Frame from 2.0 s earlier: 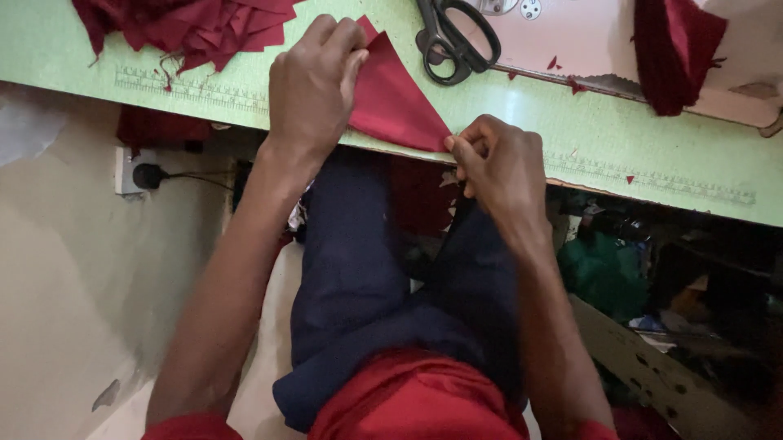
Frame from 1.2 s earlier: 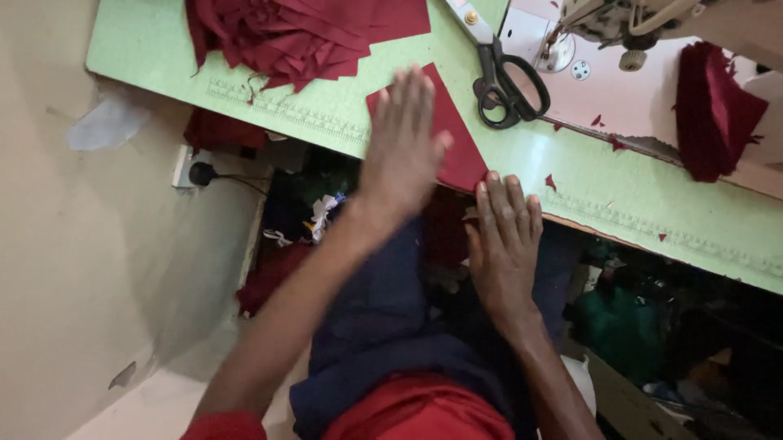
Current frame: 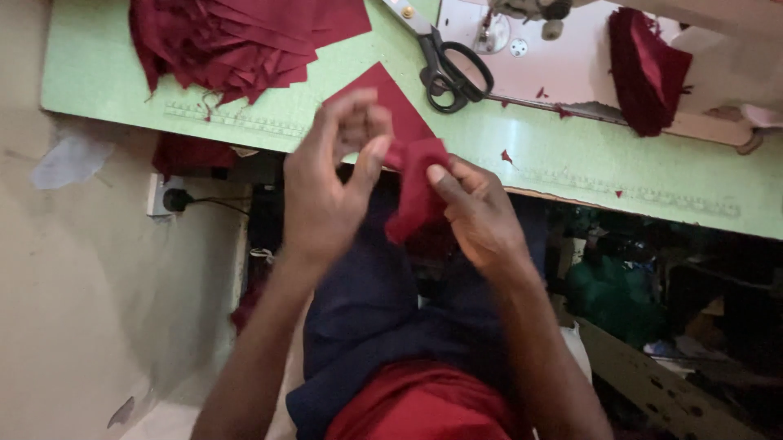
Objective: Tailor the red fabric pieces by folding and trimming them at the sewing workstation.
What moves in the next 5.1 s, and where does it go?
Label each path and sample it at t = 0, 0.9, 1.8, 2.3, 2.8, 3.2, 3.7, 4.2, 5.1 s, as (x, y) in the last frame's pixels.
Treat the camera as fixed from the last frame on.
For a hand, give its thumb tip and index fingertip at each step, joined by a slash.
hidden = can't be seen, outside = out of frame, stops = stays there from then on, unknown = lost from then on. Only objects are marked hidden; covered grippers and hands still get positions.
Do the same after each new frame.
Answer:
red fabric piece: (418, 186) (389, 126) (361, 106) stops
red fabric piece: hidden hidden hidden hidden (302, 35) (367, 180) (413, 163) (371, 188) (364, 223)
left hand: (386, 140)/(375, 100) (366, 87)/(344, 91) (304, 47)/outside (259, 8)/outside outside (383, 145)/(375, 137) (413, 154)/(408, 145) (346, 148)/(346, 153) (362, 196)/(361, 191)
right hand: (430, 171)/(407, 157) (448, 170)/(450, 182) (462, 173)/(473, 183) (446, 180)/(455, 191) (416, 163)/(431, 138) (363, 170)/(361, 157) (399, 174)/(404, 163) (392, 246)/(397, 241) (404, 255)/(411, 255)

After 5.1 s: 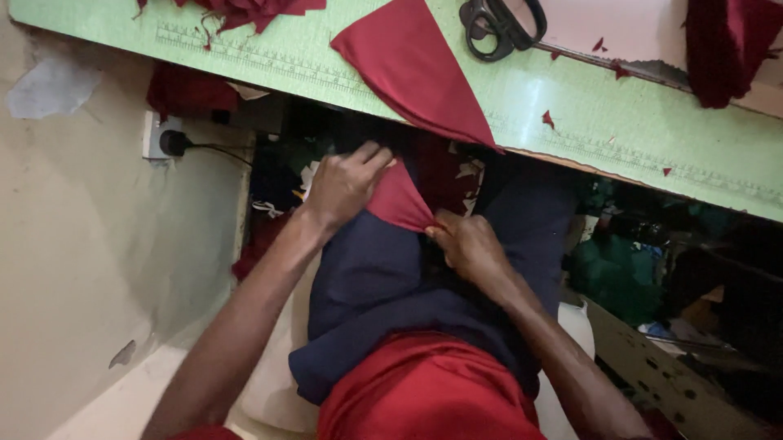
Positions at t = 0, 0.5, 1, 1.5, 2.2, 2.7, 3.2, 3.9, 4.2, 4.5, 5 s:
red fabric piece: (398, 199) (347, 207) (355, 164) (451, 75) (431, 54) (431, 54) (431, 54) (431, 54) (431, 54) hidden hidden
red fabric piece: hidden hidden hidden hidden hidden hidden hidden (434, 113) (442, 123) (454, 68) (446, 63)
left hand: (391, 167)/(390, 160) (355, 162)/(349, 160) (358, 104)/(340, 105) (409, 34)/(408, 34) (470, 108)/(453, 43) outside outside (408, 82)/(405, 78) (418, 96)/(410, 91) (421, 29)/(407, 29) (418, 32)/(392, 27)
right hand: (428, 232)/(435, 232) (415, 246)/(413, 244) (377, 187)/(393, 199) (490, 144)/(486, 159) (482, 140)/(499, 145) (487, 143)/(505, 143) (493, 125)/(512, 118) (443, 191)/(456, 202) (458, 180)/(464, 202) (480, 127)/(484, 140) (475, 121)/(484, 136)

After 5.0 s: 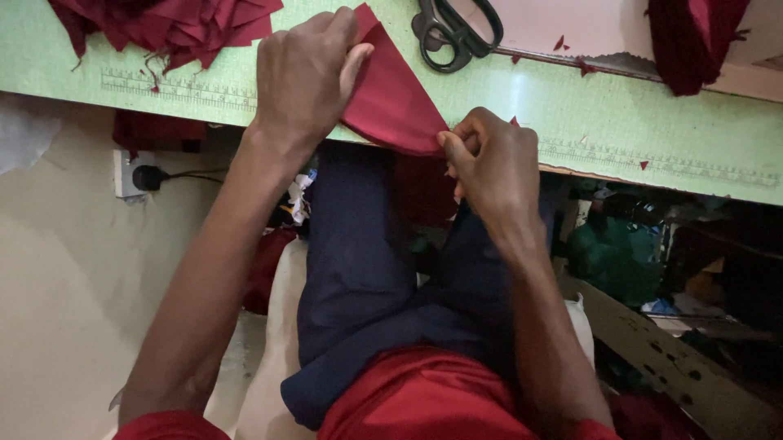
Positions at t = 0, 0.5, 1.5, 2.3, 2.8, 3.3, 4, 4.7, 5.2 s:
red fabric piece: (388, 95) (346, 80) (346, 80) (346, 80) (346, 80) hidden hidden hidden hidden
red fabric piece: hidden hidden hidden (394, 201) (355, 195) (361, 101) (331, 51) stops
left hand: (373, 49)/(344, 48) (423, 110)/(393, 39) outside (389, 200)/(401, 168) (355, 146)/(359, 145) (351, 56)/(337, 55) (410, 110)/(390, 47) outside (343, 220)/(340, 171)
right hand: (440, 135)/(451, 149) (458, 141)/(468, 128) (397, 172)/(394, 126) (437, 178)/(436, 172) (428, 221)/(434, 237) (444, 143)/(445, 161) (435, 135)/(454, 145) (439, 131)/(452, 127) (352, 122)/(350, 116)

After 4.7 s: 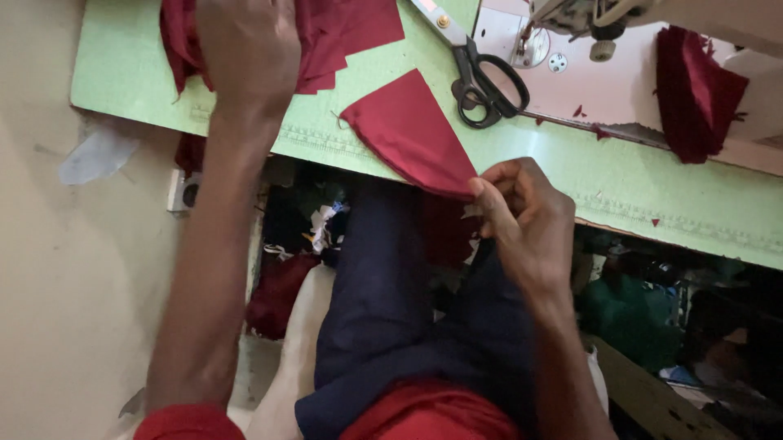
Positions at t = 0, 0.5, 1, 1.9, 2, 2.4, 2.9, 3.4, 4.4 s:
red fabric piece: hidden (402, 224) (403, 206) (420, 118) (417, 138) (418, 124) (432, 124) (419, 108) (419, 108)
left hand: (317, 16)/outside (385, 253)/(384, 211) (395, 171)/(395, 176) (386, 72)/(386, 73) (391, 91)/(380, 92) (394, 101)/(367, 99) (437, 145)/(419, 101) (436, 140)/(408, 75) (356, 170)/(368, 162)
right hand: (469, 185)/(480, 182) (393, 170)/(391, 165) (455, 225)/(461, 209) (471, 168)/(475, 183) (467, 167)/(468, 180) (459, 173)/(470, 193) (470, 177)/(481, 190) (448, 215)/(460, 172) (392, 161)/(366, 160)

